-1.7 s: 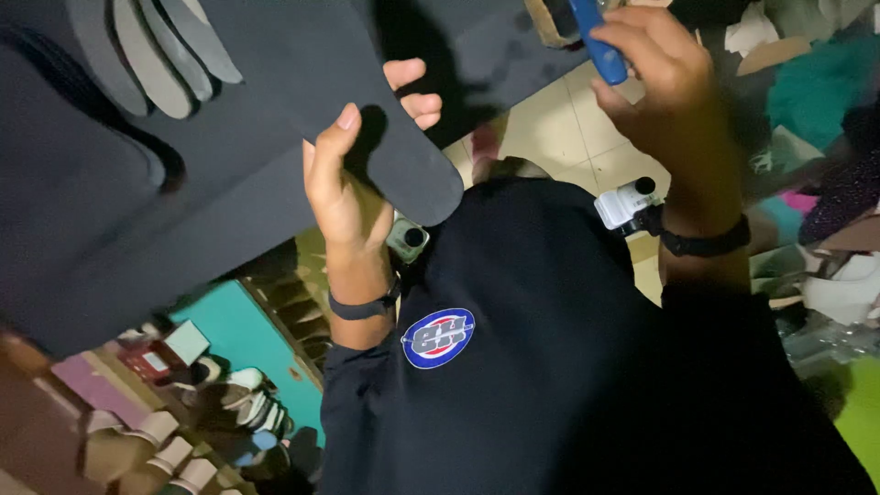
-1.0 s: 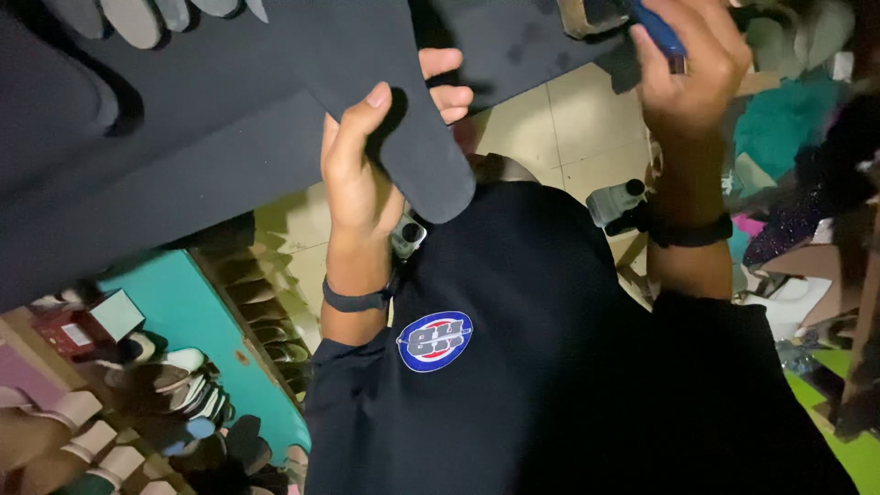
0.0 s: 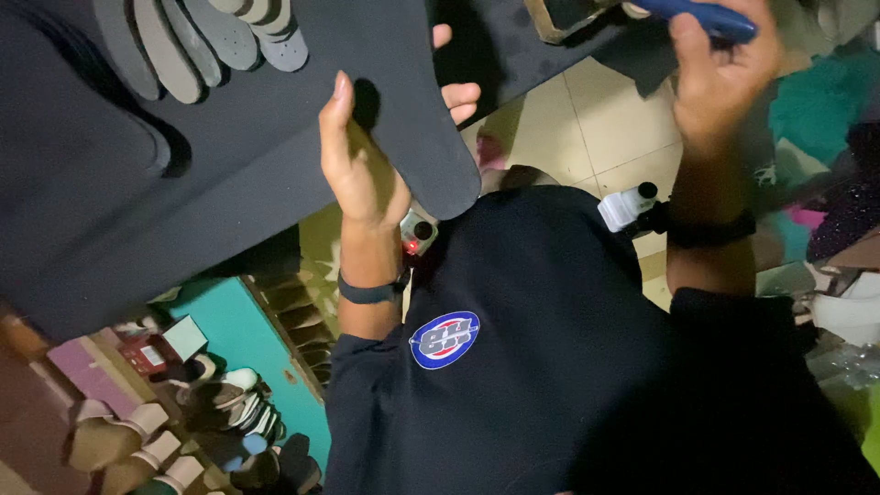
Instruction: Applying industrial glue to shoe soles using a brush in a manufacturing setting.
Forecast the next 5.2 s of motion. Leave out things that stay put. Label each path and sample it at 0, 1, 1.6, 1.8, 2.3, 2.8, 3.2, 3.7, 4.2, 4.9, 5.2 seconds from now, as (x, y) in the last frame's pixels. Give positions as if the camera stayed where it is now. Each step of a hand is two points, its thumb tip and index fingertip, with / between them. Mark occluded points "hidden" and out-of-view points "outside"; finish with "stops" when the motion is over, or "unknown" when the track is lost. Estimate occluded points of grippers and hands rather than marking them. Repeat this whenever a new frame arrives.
dark gray shoe sole: (385, 62) (447, 83) (442, 63) (461, 64) (445, 66) (473, 78) (455, 73) (463, 72) (466, 82) (486, 75) (487, 77)
blue-handled glue brush: (667, 7) (695, 38) (540, 173) (594, 99) (532, 147) (640, 30) (557, 184) (568, 124) (632, 117) (650, 123) (607, 101)
left hand: (340, 86)/(413, 39) (383, 95)/(486, 78) (377, 93)/(481, 113) (387, 95)/(491, 110) (383, 96)/(485, 107) (395, 110)/(497, 99) (378, 87)/(484, 45) (389, 83)/(490, 49) (388, 88)/(488, 37) (407, 72)/(512, 35) (414, 78)/(519, 45)
right hand: (679, 22)/(698, 5) (737, 95)/(744, 74) (542, 211)/(558, 187) (617, 122)/(621, 85) (529, 195)/(548, 177) (620, 77)/(649, 42) (555, 213)/(573, 194) (554, 174)/(584, 164) (628, 151)/(652, 131) (652, 142)/(668, 119) (603, 151)/(627, 135)

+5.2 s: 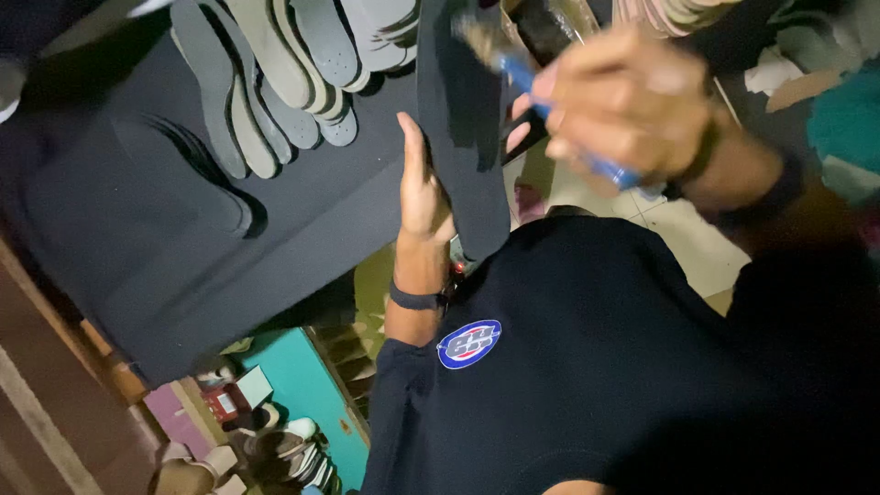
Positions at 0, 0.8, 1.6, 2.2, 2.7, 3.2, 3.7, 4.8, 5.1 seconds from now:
dark gray shoe sole: (461, 104) (452, 98) (451, 107) (463, 108) (460, 103) (461, 97) (431, 95) (434, 97) (426, 95)
blue-handled glue brush: (543, 99) (518, 166) (544, 165) (519, 130) (546, 124) (547, 187) (505, 204) (488, 152) (516, 206)
left hand: (399, 116)/(484, 75) (400, 112)/(471, 71) (387, 121)/(468, 84) (407, 112)/(488, 88) (410, 112)/(496, 93) (404, 107)/(472, 67) (389, 106)/(446, 70) (388, 108)/(415, 60) (377, 103)/(427, 63)
right hand: (555, 142)/(563, 122) (515, 186)/(534, 171) (548, 169)/(554, 155) (521, 169)/(537, 149) (552, 152)/(562, 130) (552, 210)/(556, 187) (512, 230)/(522, 212) (495, 193)/(506, 168) (522, 235)/(522, 210)

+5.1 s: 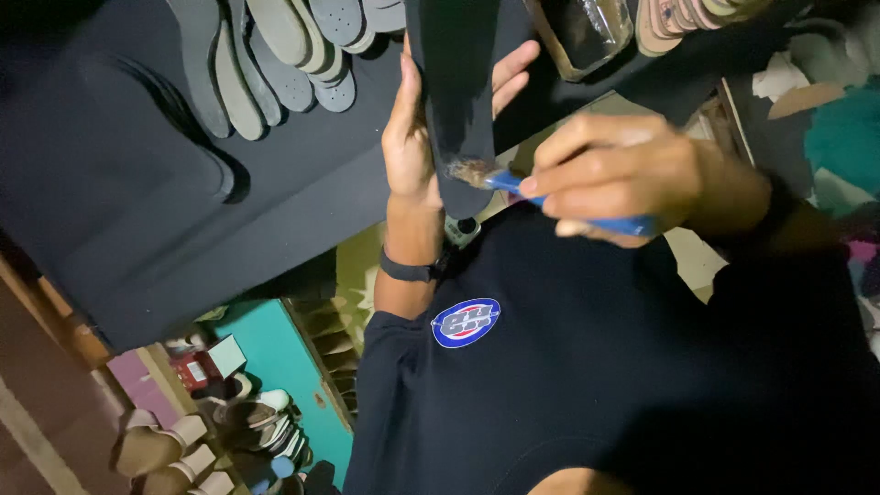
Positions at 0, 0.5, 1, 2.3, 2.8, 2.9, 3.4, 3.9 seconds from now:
dark gray shoe sole: (454, 58) (471, 46) (457, 45) (462, 62) (422, 120) (414, 133) (318, 189) (250, 237)
blue-handled glue brush: (547, 197) (584, 81) (570, 158) (576, 170) (544, 200) (515, 174) (390, 244) (323, 282)
left hand: (398, 59)/(459, 20) (414, 76)/(463, 33) (403, 75)/(444, 18) (414, 106)/(434, 40) (390, 162)/(395, 104) (384, 174)/(385, 120) (291, 220)/(289, 170) (231, 256)/(224, 220)
right hand: (548, 228)/(554, 202) (577, 126)/(597, 87) (570, 187)/(581, 159) (583, 204)/(591, 173) (556, 219)/(553, 197) (534, 216)/(530, 191) (404, 266)/(398, 246) (333, 297)/(331, 275)

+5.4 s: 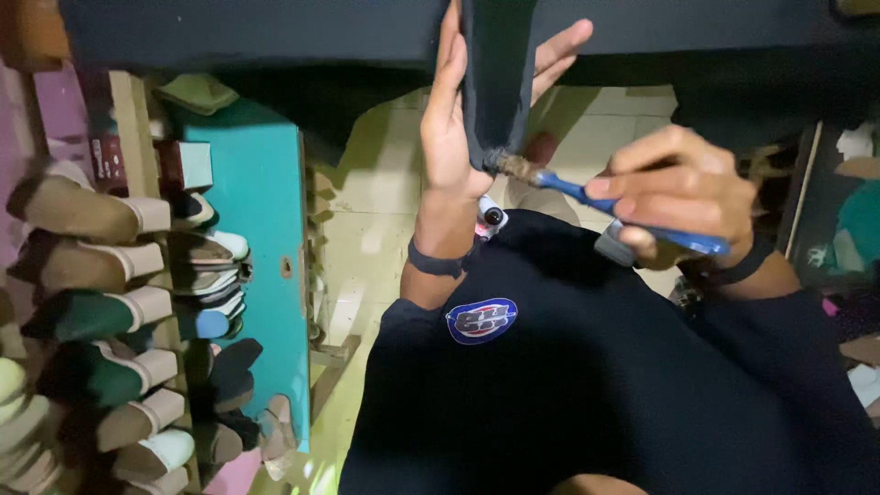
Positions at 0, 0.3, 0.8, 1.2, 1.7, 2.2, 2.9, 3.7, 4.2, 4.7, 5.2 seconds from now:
dark gray shoe sole: (498, 39) (506, 40) (505, 33) (512, 32) (516, 42) (574, 54) (728, 63) (795, 136) (836, 170) (836, 186) (820, 169)
blue-handled glue brush: (605, 202) (612, 164) (615, 156) (621, 178) (599, 234) (616, 259) (818, 289) outside outside outside outside
left hand: (452, 41)/outside (457, 44)/outside (456, 39)/outside (462, 39)/outside (471, 44)/outside (525, 58)/(564, 2) (647, 102)/(708, 34) (715, 156)/(825, 150) (798, 187)/(852, 114) (815, 205)/(821, 100) (784, 193)/(805, 119)
right hand: (617, 230)/(628, 203) (616, 209)/(639, 179) (619, 202)/(644, 176) (622, 213)/(642, 191) (597, 269)/(617, 250) (615, 291)/(637, 279) (826, 319)/(841, 288) outside outside outside outside

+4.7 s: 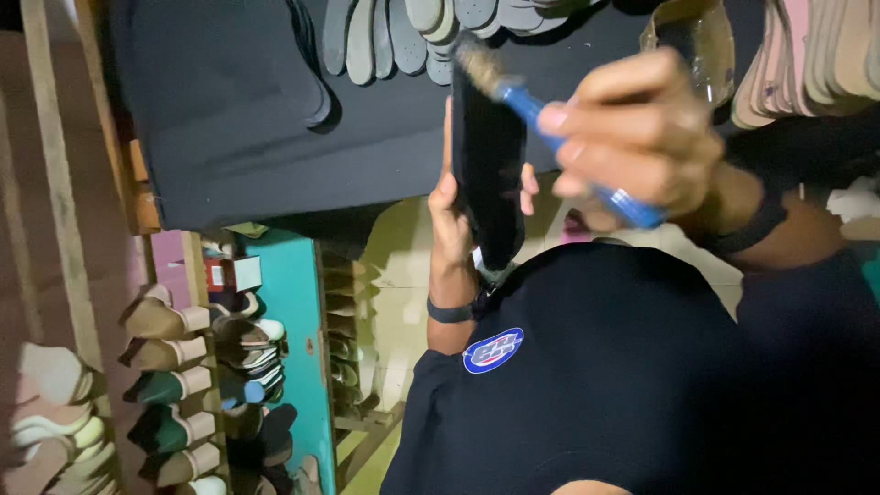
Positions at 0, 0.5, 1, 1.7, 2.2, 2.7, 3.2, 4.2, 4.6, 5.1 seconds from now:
blue-handled glue brush: (553, 127) (582, 96) (551, 162) (540, 147) (543, 181) (593, 132) (560, 135) (588, 159) (559, 167) (556, 140)
left hand: (436, 169)/(456, 98) (434, 168)/(475, 111) (432, 164)/(501, 156) (433, 149)/(485, 113) (421, 145)/(484, 128) (414, 149)/(500, 130) (429, 152)/(520, 142) (437, 153)/(518, 143) (438, 147)/(512, 136) (431, 136)/(517, 119)
right hand: (553, 179)/(577, 148) (582, 151)/(605, 118) (551, 195)/(566, 173) (539, 193)/(553, 165) (542, 222)/(548, 200) (596, 180)/(606, 145) (549, 168)/(563, 151) (577, 188)/(593, 171) (547, 193)/(557, 178) (547, 173)/(557, 152)

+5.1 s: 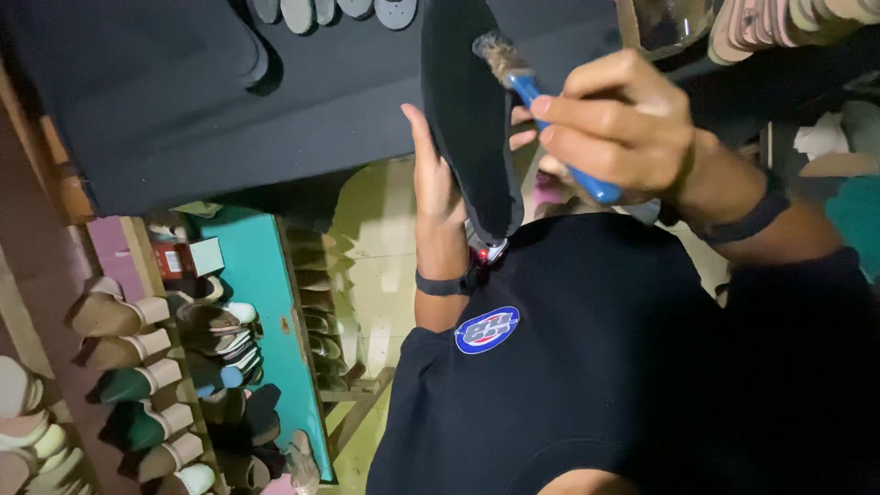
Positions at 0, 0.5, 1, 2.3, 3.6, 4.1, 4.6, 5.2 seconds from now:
dark gray shoe sole: (466, 102) (445, 98) (447, 98) (450, 78) (444, 80) (393, 84) (330, 78) (282, 106)
blue-handled glue brush: (545, 114) (560, 132) (555, 142) (599, 149) (630, 162) (611, 154) (538, 188) (430, 185)
left hand: (402, 109)/(497, 84) (375, 106)/(457, 49) (377, 105)/(454, 45) (368, 60)/(468, 25) (357, 51)/(443, 25) (302, 49)/(377, 21) (243, 67)/(304, 34) (195, 89)/(251, 60)
right hand: (535, 151)/(547, 129) (551, 166)/(565, 141) (554, 170)/(561, 152) (604, 189)/(618, 159) (625, 187)/(633, 158) (616, 180)/(612, 163) (540, 216)/(545, 199) (433, 220)/(446, 191)

